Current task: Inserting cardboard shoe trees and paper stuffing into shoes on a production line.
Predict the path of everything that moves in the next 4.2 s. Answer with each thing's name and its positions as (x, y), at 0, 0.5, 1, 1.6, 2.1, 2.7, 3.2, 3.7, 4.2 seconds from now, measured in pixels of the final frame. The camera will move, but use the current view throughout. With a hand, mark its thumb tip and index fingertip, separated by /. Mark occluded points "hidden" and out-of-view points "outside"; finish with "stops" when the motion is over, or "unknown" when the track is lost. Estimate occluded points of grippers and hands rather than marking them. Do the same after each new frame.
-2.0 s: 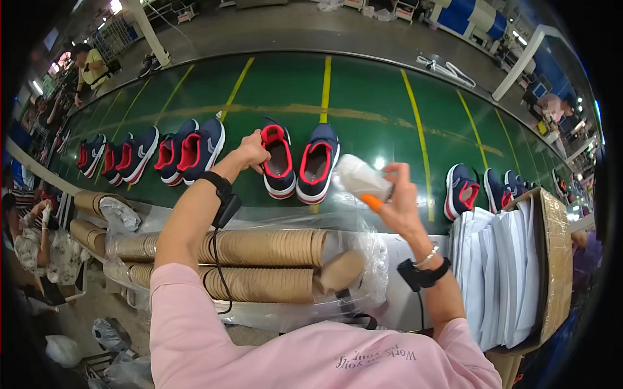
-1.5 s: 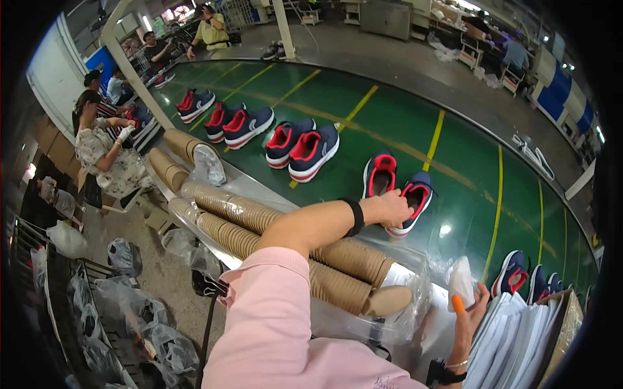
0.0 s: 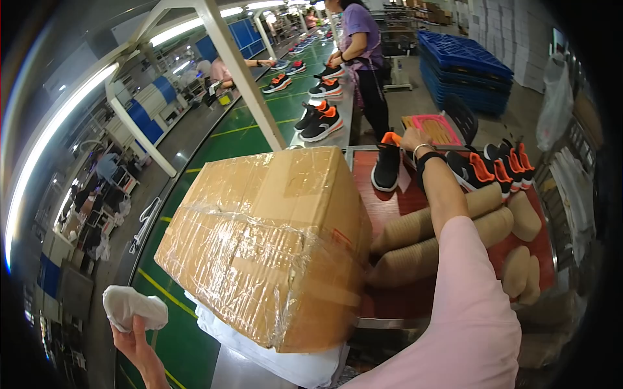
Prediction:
white paper-wrapped shoe tree: (134, 307) (116, 337) (109, 375) (155, 388) (177, 364) (182, 367) (194, 362) (192, 362) hidden
pair of black and orange sneakers: (397, 161) (405, 126) (88, 235) (170, 383) (193, 364) (202, 356) (205, 351) (205, 345) (192, 358)
left hand: (135, 315)/(122, 302) (116, 349)/(107, 338) (106, 377)/(97, 369) (153, 388)/(147, 381) (174, 366)/(169, 366) (176, 361)/(181, 365) (180, 358)/(184, 362) (188, 359)/(190, 361) (163, 376)/(163, 377)
right hand: (397, 140)/(408, 137) (405, 114)/(412, 113) (97, 242)/(82, 229) (172, 384)/(155, 372) (178, 364)/(171, 348) (182, 365)/(175, 352) (190, 362)/(183, 350) (194, 357)/(190, 356) outside

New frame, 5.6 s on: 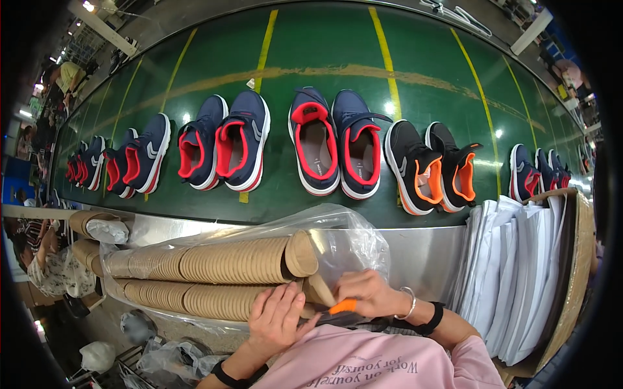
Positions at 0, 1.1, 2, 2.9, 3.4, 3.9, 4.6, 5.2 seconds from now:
pair of navy and red sneakers: (336, 143) (336, 143) (336, 143) (336, 143) (336, 143) (336, 143) (377, 171) (215, 138)
pair of navy and red sneakers: (224, 142) (224, 142) (224, 142) (224, 142) (224, 142) (224, 142) (224, 142) (144, 159)
pair of black and orange sneakers: (431, 167) (431, 167) (431, 167) (431, 167) (447, 185) (455, 187) (474, 178) (474, 178)
brown cardboard shoe tree: (319, 290) (522, 249) (553, 285) (522, 198) (473, 185) hidden hidden hidden
white tissue paper sheet: hidden hidden (557, 268) (521, 194) (473, 185) hidden hidden hidden
left hand: (317, 317)/(303, 295) (520, 267)/(522, 246) (553, 268)/(562, 250) (523, 205)/(516, 176) (473, 165)/(465, 156) (482, 170)/(477, 159) (387, 152)/(388, 138) (187, 173)/(197, 152)
right hand: (339, 308)/(345, 303) (551, 238)/(555, 228) unknown

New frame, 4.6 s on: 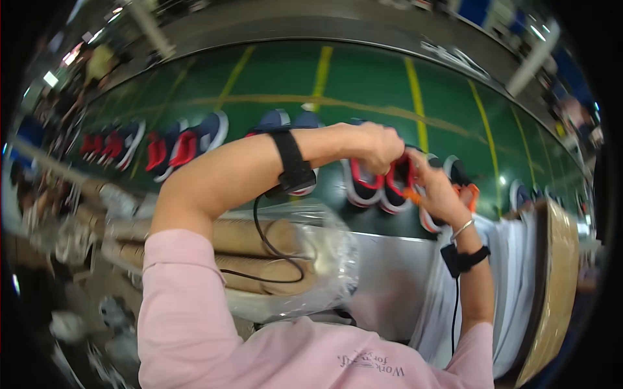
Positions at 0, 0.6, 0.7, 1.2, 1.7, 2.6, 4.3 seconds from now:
pair of navy and red sneakers: (380, 175) (287, 140) (252, 133) (326, 152) stops
pair of navy and red sneakers: (284, 124) (201, 144) (180, 142) hidden hidden hidden hidden
pair of black and orange sneakers: hidden hidden hidden (499, 388) (499, 388) outside (547, 184)
left hand: (388, 167)/(390, 159) (227, 167)/(240, 151) (203, 164)/(216, 148) (383, 127)/(428, 109) (499, 382)/outside outside (537, 155)/(536, 141)
right hand: (423, 184)/(419, 154) (260, 170)/(268, 157) (228, 166)/(234, 147) (396, 289)/(405, 280) unknown

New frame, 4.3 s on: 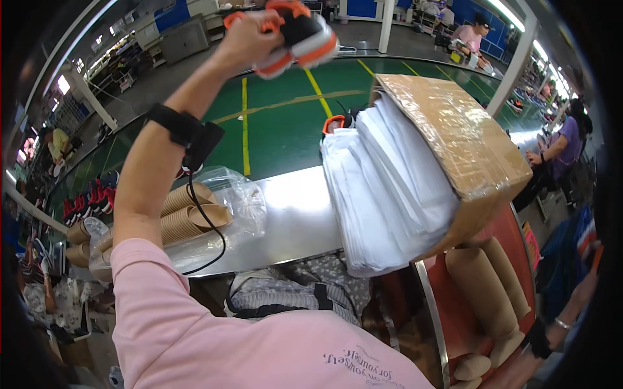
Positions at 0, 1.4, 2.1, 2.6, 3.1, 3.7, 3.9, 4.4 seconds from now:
pair of black and orange sneakers: (287, 39) (239, 141) stops
pair of black and orange sneakers: (587, 243) (313, 129) stops
brown cardboard shoe tree: hidden (264, 184) (327, 181) (283, 156) (267, 189) (221, 182) (204, 180) hidden
white tissue paper sheet: hidden hidden hidden (345, 163) (285, 184) (284, 182) (297, 191) (262, 136)
white tissue paper sheet: hidden hidden hidden (349, 173) (316, 205) (282, 237) (274, 219) (274, 219)
left hand: (278, 36)/(276, 32) (272, 181)/(275, 167) (329, 194)/(331, 175) (293, 160)/(287, 135) (284, 199)/(280, 205) (269, 212)/(260, 219) (227, 189)/(220, 171) (297, 180)/(297, 161)
right hand: (583, 223)/(589, 222) (345, 166)/(340, 158) (408, 132)/(407, 130) (323, 173)/(320, 168) (294, 189)/(294, 199) (297, 196)/(292, 197) (307, 189)/(299, 188) (278, 164)/(288, 112)

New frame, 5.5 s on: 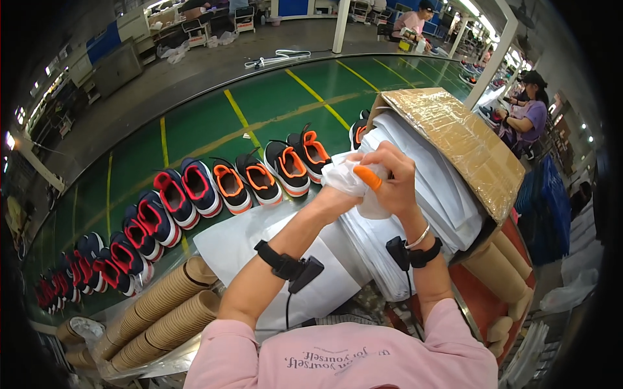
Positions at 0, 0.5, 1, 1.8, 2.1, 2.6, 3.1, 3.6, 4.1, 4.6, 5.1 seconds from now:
pair of black and orange sneakers: (299, 161) (299, 161) (302, 170) (325, 139) stops
white tissue paper sheet: (355, 182) (324, 139) (320, 156) hidden hidden hidden hidden hidden hidden hidden hidden
white tissue paper sheet: (273, 263) (273, 263) (273, 263) (273, 243) (256, 263) (270, 226) (264, 202) (306, 157) (348, 169) (329, 172) (320, 121)
brown cardboard shoe tree: hidden hidden hidden (215, 250) (209, 261) (233, 242) hidden hidden hidden hidden hidden
left hand: (367, 187)/(369, 164) (312, 133)/(304, 122) (307, 146)/(300, 140) (197, 238)/(197, 222) (222, 270)/(209, 253) (232, 250)/(234, 234) (280, 185)/(279, 154) (344, 187)/(355, 190) (353, 156)/(355, 151) (333, 163)/(338, 154) (306, 124)/(321, 119)
right hand: (355, 173)/(369, 159) (335, 157)/(341, 131) (324, 157)/(326, 138) (259, 248)/(255, 236) (227, 260)/(223, 256) (263, 209)/(255, 205) (266, 188)/(268, 133) (320, 125)/(360, 95) (347, 156)/(358, 134) (318, 149)/(326, 142) (321, 143)/(332, 120)

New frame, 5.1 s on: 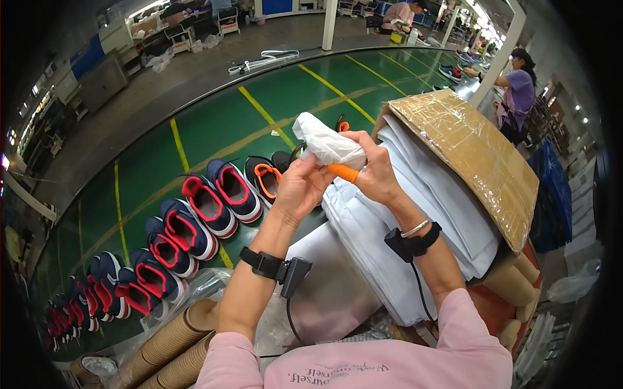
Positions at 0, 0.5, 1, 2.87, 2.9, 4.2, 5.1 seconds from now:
pair of navy and red sneakers: (222, 197) (222, 197) (222, 197) (245, 121) (252, 109) (456, 109) hidden
pair of navy and red sneakers: (181, 237) (181, 237) (181, 237) (185, 227) (185, 230) (520, 171) hidden
pair of navy and red sneakers: (149, 284) (149, 284) (149, 284) (149, 284) (149, 284) (149, 284) (153, 265)
pair of black and orange sneakers: (268, 177) (268, 177) (268, 177) (268, 177) (268, 177) (298, 169) (208, 217)
pair of black and orange sneakers: (341, 128) (335, 142) (326, 146) (311, 159) stops
white tissue paper sheet: (328, 142) (340, 152) (328, 155) hidden hidden hidden hidden
left hand: (313, 149)/(329, 140) (331, 152)/(320, 140) (315, 146)/(315, 141) (207, 260)/(196, 228) (205, 258)/(194, 227) (237, 205)/(235, 197) (167, 275)/(167, 269)
right hand: (331, 170)/(341, 141) (357, 159)/(356, 141) (331, 165)/(335, 145) (232, 145)/(249, 120) (240, 123)/(258, 100) (321, 173)/(311, 155) (214, 244)/(216, 230)

